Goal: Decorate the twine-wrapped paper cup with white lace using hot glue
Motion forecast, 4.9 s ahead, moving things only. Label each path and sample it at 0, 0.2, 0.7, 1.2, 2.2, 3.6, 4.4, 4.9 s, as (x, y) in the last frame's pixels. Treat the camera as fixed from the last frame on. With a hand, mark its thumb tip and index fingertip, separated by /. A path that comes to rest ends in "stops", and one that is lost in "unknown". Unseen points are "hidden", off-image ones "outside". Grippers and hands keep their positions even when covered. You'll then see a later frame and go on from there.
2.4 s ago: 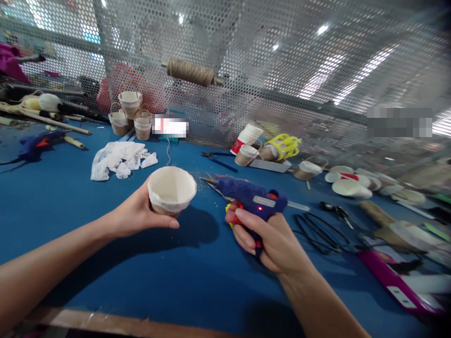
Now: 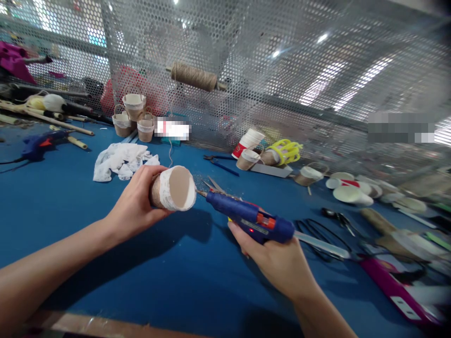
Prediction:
twine-wrapped paper cup with white lace: (174, 189) (174, 188) (171, 184) (180, 198) (178, 200) (177, 195) (176, 198) (180, 194)
blue hot glue gun: (251, 219) (251, 219) (252, 224) (255, 205) (251, 206) (252, 214) (246, 208) (245, 210)
left hand: (170, 206)/(167, 173) (170, 204)/(167, 173) (169, 201)/(164, 170) (184, 224)/(180, 185) (183, 232)/(185, 191) (182, 215)/(168, 181) (189, 225)/(181, 187) (186, 219)/(180, 184)
right hand: (228, 224)/(237, 232) (229, 225)/(242, 239) (227, 228)/(232, 229) (238, 214)/(231, 223) (232, 219)/(229, 223) (228, 218)/(225, 223) (229, 215)/(223, 217) (223, 216)/(219, 218)

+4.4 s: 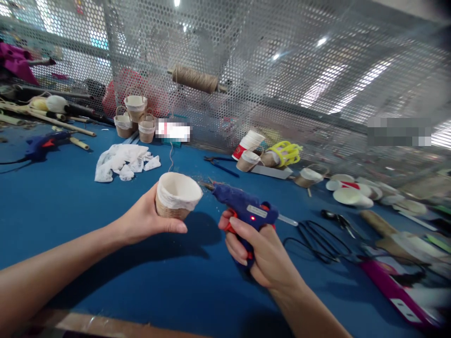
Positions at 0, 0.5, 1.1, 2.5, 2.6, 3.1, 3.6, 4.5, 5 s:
blue hot glue gun: (246, 208) (245, 211) (252, 212) (241, 209) (240, 213) (244, 214) (240, 217) (237, 205) (238, 207)
left hand: (190, 225)/(182, 188) (187, 219)/(181, 185) (178, 220)/(179, 185) (187, 224)/(174, 185) (186, 221)/(172, 184) (183, 220)/(171, 185) (179, 224)/(174, 191) (182, 220)/(182, 182) (185, 221)/(183, 183)
right hand: (229, 215)/(223, 218) (223, 217)/(219, 219) (230, 219)/(233, 229) (222, 218)/(217, 220) (219, 220)/(216, 224) (224, 221)/(227, 231) (225, 226)/(233, 234) (229, 214)/(223, 216) (224, 215)/(219, 219)

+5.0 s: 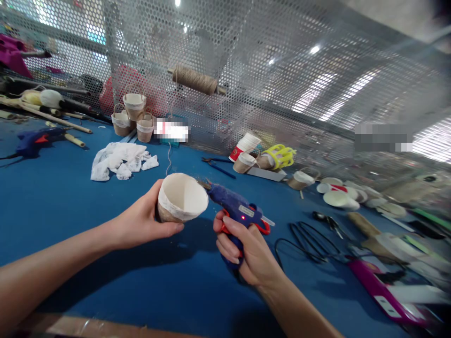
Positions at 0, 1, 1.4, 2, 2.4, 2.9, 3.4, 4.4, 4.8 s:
twine-wrapped paper cup with white lace: (181, 199) (177, 195) (176, 192) (174, 195) (177, 197) (176, 193) (175, 194) (173, 190) (173, 189)
blue hot glue gun: (236, 208) (239, 207) (246, 206) (235, 211) (236, 206) (245, 207) (243, 215) stops
left hand: (183, 222)/(182, 184) (174, 213)/(174, 181) (174, 214)/(175, 182) (170, 212)/(173, 183) (181, 220)/(175, 182) (179, 217)/(170, 181) (178, 216)/(169, 181) (175, 211)/(167, 176) (173, 209)/(166, 176)
right hand: (223, 215)/(217, 219) (222, 215)/(218, 221) (225, 213)/(223, 217) (220, 220)/(221, 226) (227, 215)/(220, 222) (225, 215)/(222, 220) (222, 221)/(229, 231) (223, 223)/(225, 230) (223, 223)/(224, 228)

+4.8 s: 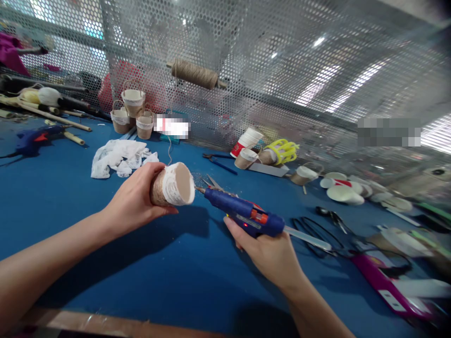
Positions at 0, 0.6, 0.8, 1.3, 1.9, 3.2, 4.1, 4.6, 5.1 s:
twine-wrapped paper cup with white lace: (173, 185) (174, 184) (176, 190) (176, 190) (176, 191) (183, 214) (181, 210) (184, 222) (181, 221)
blue hot glue gun: (244, 212) (255, 203) (251, 202) (252, 206) (256, 204) (260, 202) (258, 209) (262, 208) (249, 216)
left hand: (174, 206)/(166, 172) (181, 211)/(173, 172) (184, 215)/(182, 183) (185, 216)/(183, 185) (183, 219)/(182, 180) (172, 249)/(191, 210) (172, 243)/(190, 203) (165, 255)/(194, 217) (165, 250)/(192, 215)
right hand: (224, 219)/(226, 224) (236, 211)/(230, 219) (237, 212)/(228, 218) (230, 214)/(226, 219) (233, 213)/(228, 216) (239, 213)/(234, 215) (236, 219)/(248, 235) (238, 221)/(238, 226) (231, 228)/(239, 235)

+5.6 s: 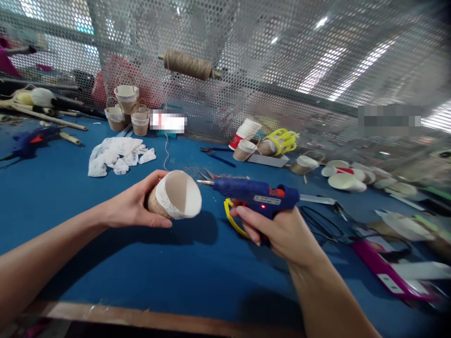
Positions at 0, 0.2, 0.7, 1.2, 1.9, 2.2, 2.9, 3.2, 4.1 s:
twine-wrapped paper cup with white lace: (175, 195) (173, 190) (172, 186) (174, 182) (173, 180) (173, 184) (174, 185) (175, 186) (177, 194)
blue hot glue gun: (257, 195) (256, 195) (249, 202) (258, 192) (245, 196) (233, 203) (248, 197) (238, 203) (250, 199)
left hand: (172, 223)/(177, 181) (172, 216)/(174, 175) (175, 211)/(170, 173) (174, 206)/(173, 170) (173, 203)/(168, 168) (170, 200)/(168, 171) (170, 203)/(169, 172) (171, 203)/(170, 172) (174, 219)/(177, 183)
right hand: (235, 206)/(234, 211) (233, 206)/(232, 210) (227, 211)/(233, 223) (234, 202)/(232, 206) (223, 205)/(220, 210) (216, 214)/(225, 226) (224, 207)/(235, 226) (222, 214)/(235, 228) (230, 212)/(245, 229)

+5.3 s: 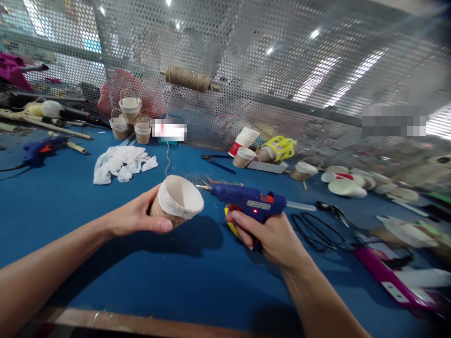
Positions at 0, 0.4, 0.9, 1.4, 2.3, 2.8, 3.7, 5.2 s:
twine-wrapped paper cup with white lace: (176, 202) (175, 201) (176, 203) (176, 223) (177, 222) (177, 196) (175, 196) (171, 188)
blue hot glue gun: (249, 201) (247, 203) (255, 204) (249, 206) (250, 211) (256, 202) (243, 201) (238, 212)
left hand: (175, 225)/(184, 191) (172, 223)/(184, 195) (171, 228)/(182, 194) (161, 233)/(192, 212) (159, 232)/(189, 213) (177, 222)/(178, 184) (178, 221)/(173, 181) (165, 201)/(164, 172)
right hand: (231, 210)/(228, 214) (228, 213)/(242, 230) (233, 215)/(240, 225) (230, 219)/(232, 225) (231, 225)/(234, 230) (235, 209)/(232, 212) (227, 211)/(225, 218) (218, 223)/(229, 239)

